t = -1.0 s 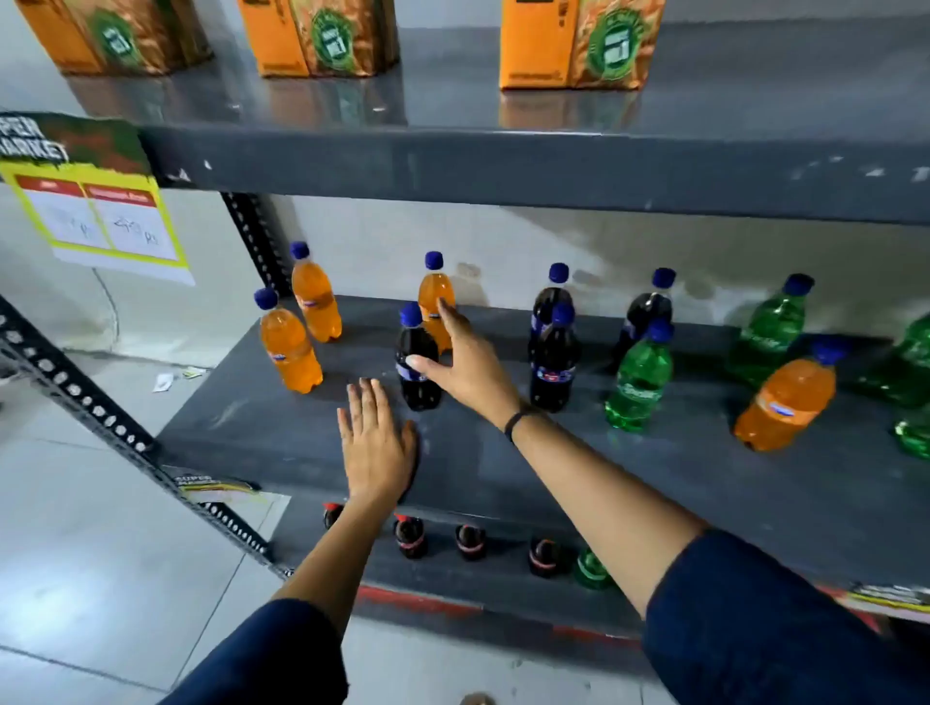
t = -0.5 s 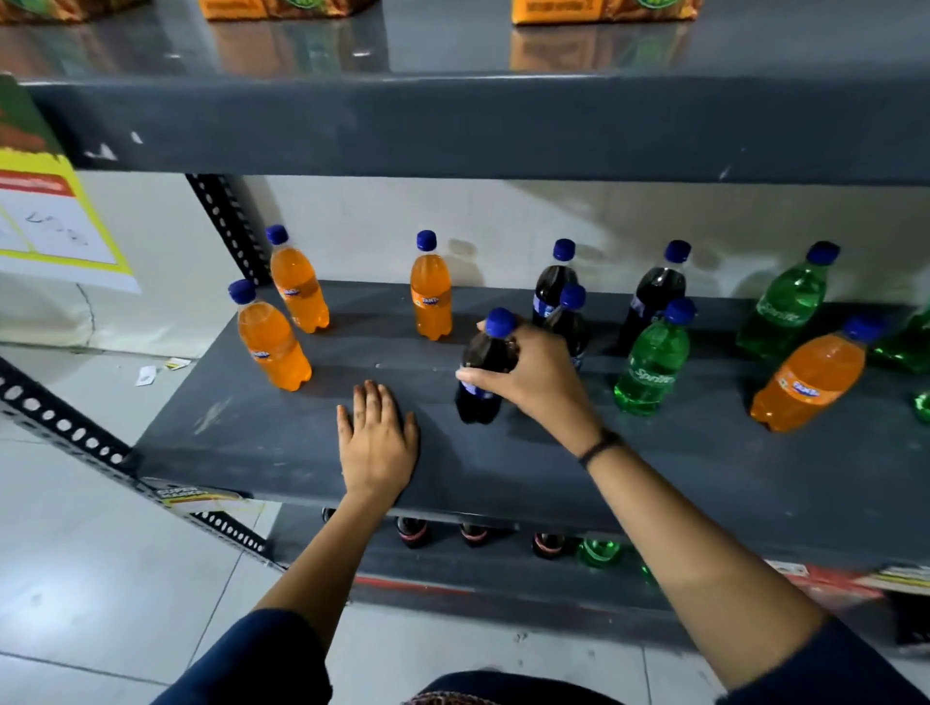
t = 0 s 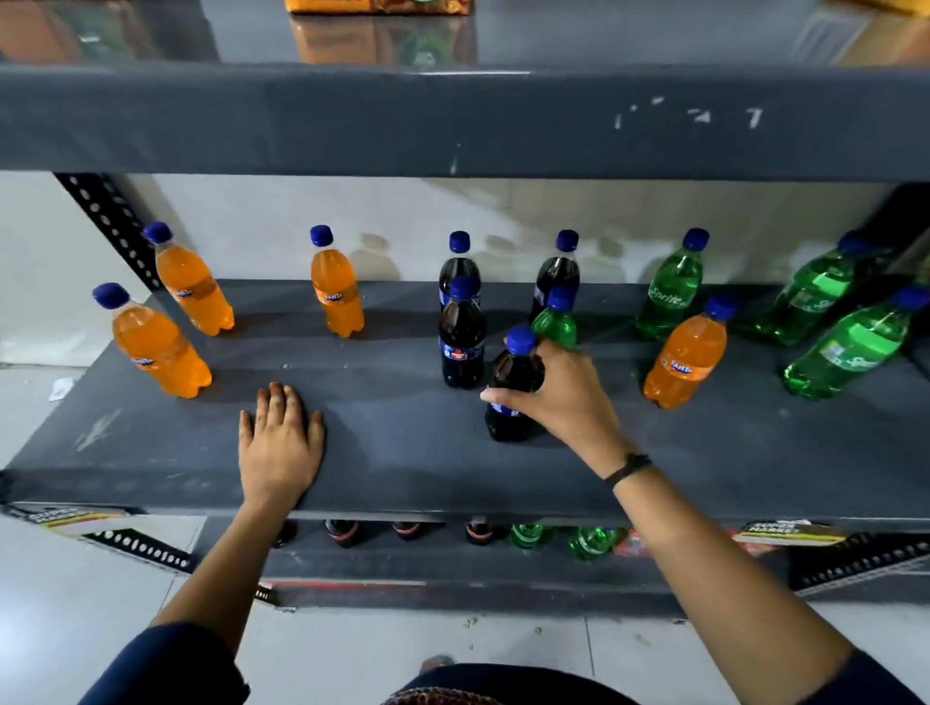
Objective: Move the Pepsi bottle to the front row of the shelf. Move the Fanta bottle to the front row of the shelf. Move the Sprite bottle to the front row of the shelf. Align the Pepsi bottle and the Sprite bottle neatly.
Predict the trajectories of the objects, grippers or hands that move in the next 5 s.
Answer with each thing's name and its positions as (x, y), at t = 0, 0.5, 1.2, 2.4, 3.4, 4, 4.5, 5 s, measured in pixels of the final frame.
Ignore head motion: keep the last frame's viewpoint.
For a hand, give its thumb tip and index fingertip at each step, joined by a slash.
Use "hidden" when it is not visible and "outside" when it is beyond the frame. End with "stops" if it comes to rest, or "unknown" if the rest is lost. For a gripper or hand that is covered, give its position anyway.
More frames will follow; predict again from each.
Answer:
dark Pepsi bottle: (513, 387) (512, 385) (512, 385) (512, 385) (512, 385) (512, 385) (531, 367) (564, 340)
orange Fanta bottle: (686, 356) (686, 356) (537, 436) (310, 359) stops
green Sprite bottle: (554, 326) (554, 326) (554, 326) (554, 326) (706, 342) (712, 355) stops
left hand: (313, 413)/(283, 390) (306, 416)/(283, 396) (305, 416)/(281, 391) (361, 456)/(342, 421) (430, 407)/(411, 379) (431, 405)/(412, 377) (431, 407)/(413, 377) (470, 380)/(424, 349)
right hand: (482, 393)/(514, 360) (658, 359)/(733, 336) (499, 475)/(536, 419) (447, 433)/(461, 428) (662, 372)/(705, 343) (606, 445)/(658, 402) (504, 396)/(543, 369) (542, 382)/(574, 354)

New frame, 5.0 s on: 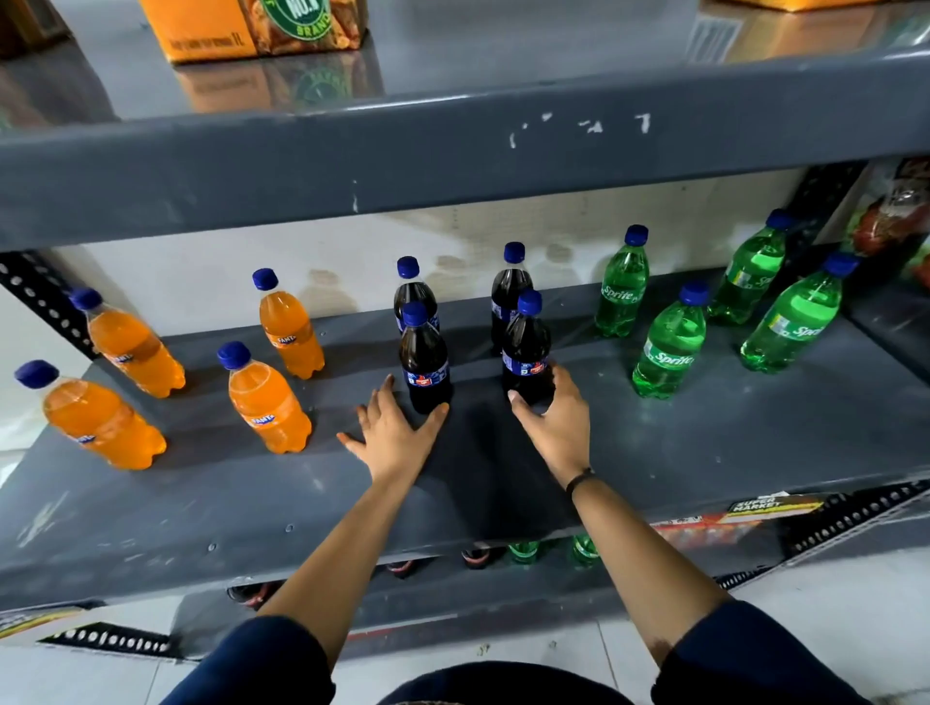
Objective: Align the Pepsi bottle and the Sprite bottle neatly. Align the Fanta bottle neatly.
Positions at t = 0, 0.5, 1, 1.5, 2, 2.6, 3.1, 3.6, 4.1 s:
green Sprite bottle: (670, 345) (670, 345) (670, 345) (658, 350) (638, 339) (630, 341) (637, 357) stops
green Sprite bottle: (795, 317) (795, 317) (795, 317) (787, 322) (792, 321) (802, 321) (822, 318) hidden hidden
left hand: (439, 404)/(389, 379) (445, 401)/(402, 383) (533, 464)/(508, 451) (681, 387)/(628, 367) (674, 368)/(619, 357) (675, 373)/(620, 358) (527, 442)/(512, 428) (158, 479)/(101, 483) (147, 444)/(92, 441)
right hand: (511, 395)/(539, 362) (501, 393)/(538, 368) (708, 403)/(724, 407) (749, 364)/(797, 336) (754, 360)/(794, 338) (754, 362)/(797, 337) (636, 424)/(658, 418) (268, 472)/(303, 420) (237, 442)/(285, 408)

